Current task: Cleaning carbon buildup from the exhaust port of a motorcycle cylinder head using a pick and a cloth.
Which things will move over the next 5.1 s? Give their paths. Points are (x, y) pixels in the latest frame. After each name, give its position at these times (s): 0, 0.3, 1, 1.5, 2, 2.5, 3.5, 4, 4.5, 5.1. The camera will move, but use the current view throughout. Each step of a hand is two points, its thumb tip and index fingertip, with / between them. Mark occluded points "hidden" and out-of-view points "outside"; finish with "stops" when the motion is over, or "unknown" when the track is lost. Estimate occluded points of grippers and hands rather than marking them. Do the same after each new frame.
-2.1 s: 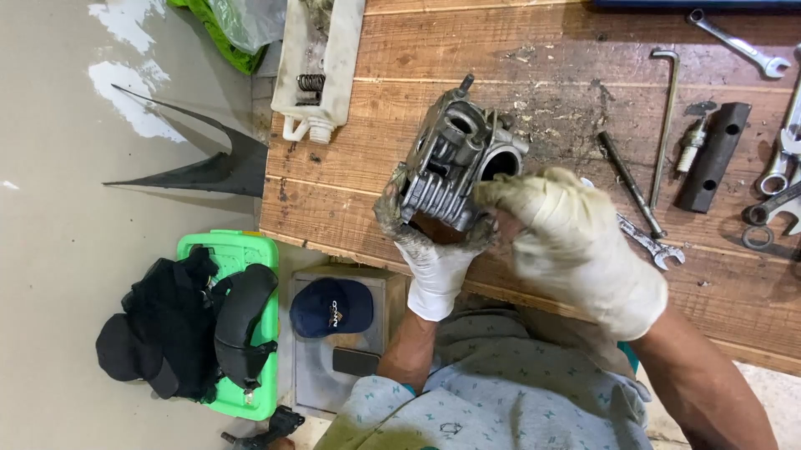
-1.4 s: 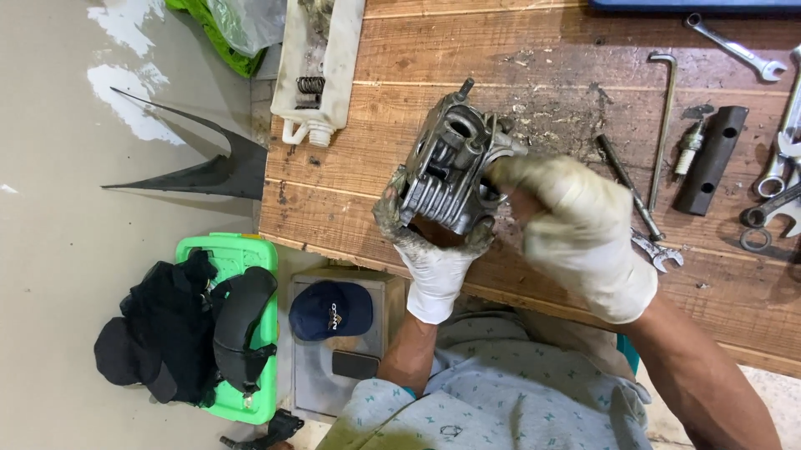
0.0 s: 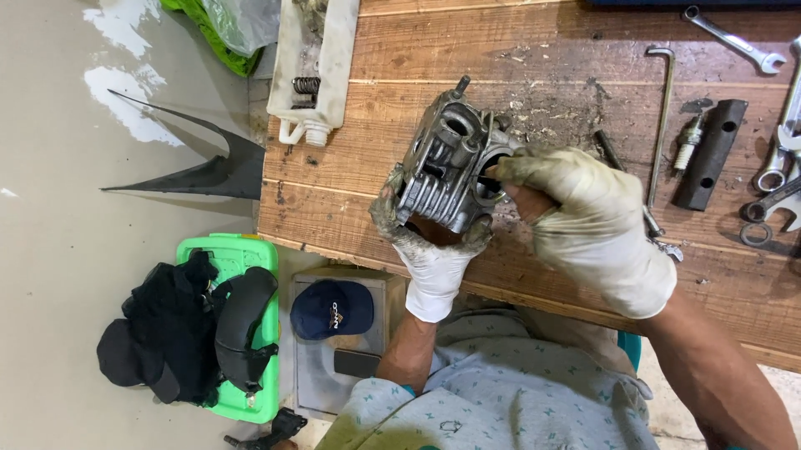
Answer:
thin brass-handled pick: hidden hidden (596, 195) (595, 201) (553, 308) (586, 347) (546, 325) (546, 240) (544, 211) (544, 248)
left hand: (487, 219)/(392, 194) (489, 220)/(396, 192) (486, 224)/(391, 194) (472, 230)/(366, 200) (524, 318)/(507, 277) (504, 325)/(510, 314) (466, 330)/(470, 320) (414, 267)/(378, 231) (468, 223)/(397, 180) (485, 230)/(398, 191)
right hand: (510, 183)/(504, 172) (512, 174)/(506, 170) (572, 190)/(574, 167) (606, 208)/(584, 175) (565, 319)/(565, 291) (587, 364)/(602, 293) (506, 330)/(516, 310) (508, 230)/(519, 218) (509, 195)/(511, 191) (499, 215)/(500, 203)

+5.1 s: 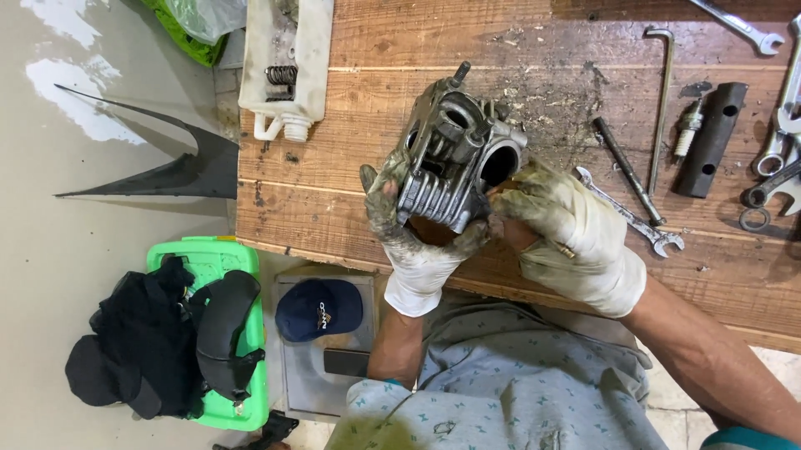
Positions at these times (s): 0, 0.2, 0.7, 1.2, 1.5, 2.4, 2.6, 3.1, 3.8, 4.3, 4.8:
thin brass-handled pick: (554, 244) (550, 250) (548, 249) (556, 232) (558, 217) (555, 222) (556, 220) (547, 231) (540, 255) (554, 238) (543, 253)
right hand: (503, 209)/(506, 197) (502, 211)/(500, 198) (498, 201)/(494, 199) (494, 212)/(494, 206) (504, 202)/(502, 194) (494, 209)/(493, 200) (499, 204)/(495, 198) (491, 217)/(488, 203) (507, 208)/(494, 196) stops

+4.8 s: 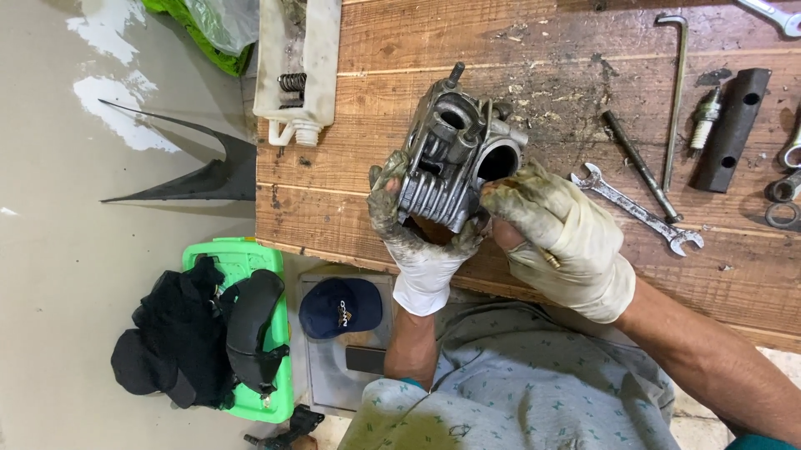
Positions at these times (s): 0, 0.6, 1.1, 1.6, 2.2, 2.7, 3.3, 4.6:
thin brass-handled pick: (542, 252) (560, 227) (552, 211) (543, 194) (550, 176) (556, 162) hidden (554, 345)
left hand: (484, 221)/(399, 185) (482, 222)/(396, 184) (482, 216)/(403, 180) (486, 227)/(396, 180) (480, 226)/(397, 187) (481, 223)/(396, 183) (478, 222)/(395, 184) (378, 208)/(363, 166)
right hand: (502, 210)/(495, 195) (493, 190)/(490, 182) (521, 144)/(510, 144) (491, 177)/(500, 178) (496, 185)/(466, 185) (497, 147)/(512, 136) (503, 172)/(495, 177) (540, 318)/(502, 306)

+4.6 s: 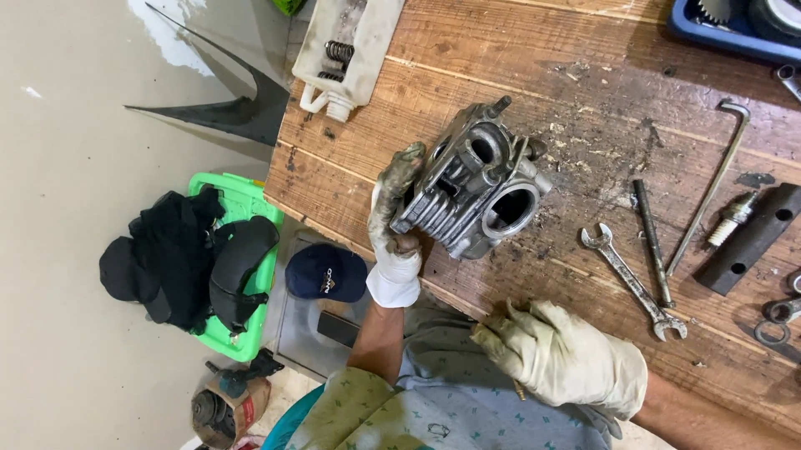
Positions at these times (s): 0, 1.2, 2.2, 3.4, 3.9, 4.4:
thin brass-handled pick: (517, 385) (507, 371) stops
left hand: (388, 212)/(386, 164) (401, 233)/(407, 162) (400, 234)/(409, 163) (405, 234)/(406, 165) stops
right hand: (511, 356)/(479, 332) (509, 339)/(480, 318) (506, 340)/(481, 321) (510, 341)/(481, 319) stops

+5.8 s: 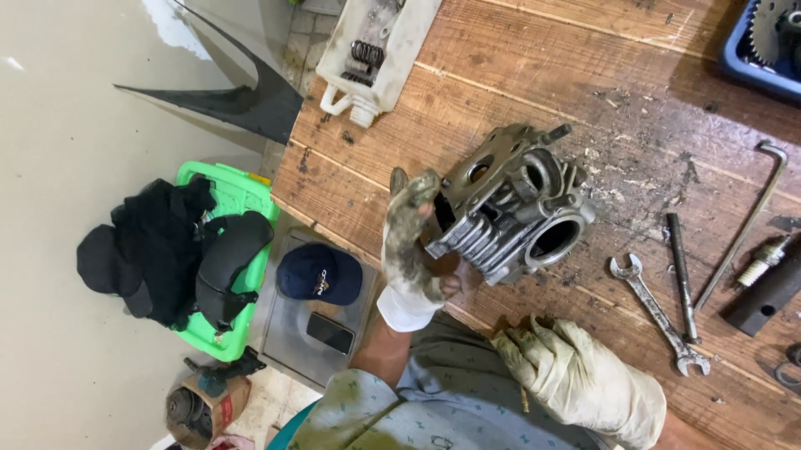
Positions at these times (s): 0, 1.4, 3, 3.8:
finned metal cylinder head: (511, 204) (511, 204) (508, 211) (494, 218)
thin brass-handled pick: (523, 396) (522, 395) (639, 235) (568, 228)
left hand: (451, 283)/(429, 206) (490, 294)/(483, 215) (519, 162)/(552, 122) (513, 161)/(551, 124)
right hand: (530, 367)/(500, 341) (534, 362)/(501, 338) (559, 205)/(625, 160) (540, 184)/(532, 181)

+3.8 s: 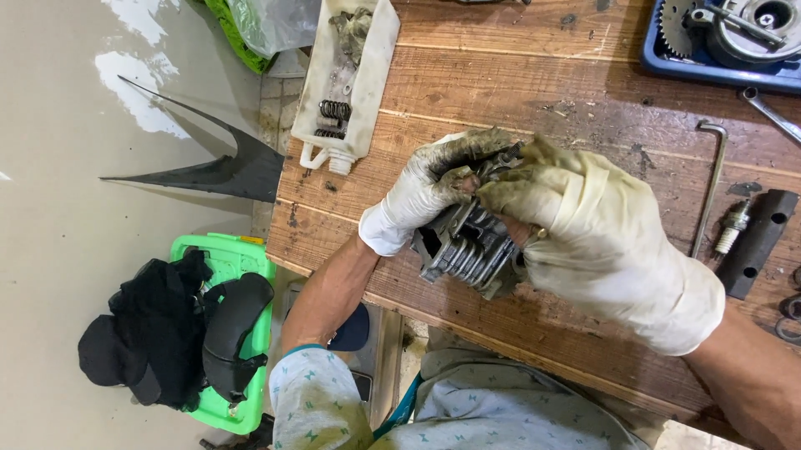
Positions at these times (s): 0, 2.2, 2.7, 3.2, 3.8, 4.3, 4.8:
thin brass-handled pick: (537, 231) (514, 246) (518, 232) (526, 237) (536, 234) (545, 231) hidden
right hand: (504, 197)/(494, 196) (568, 162)/(561, 167) (491, 204)/(466, 197) (513, 210)/(477, 204) (498, 211)/(471, 209) (532, 195)/(513, 205) (586, 155)/(559, 165)

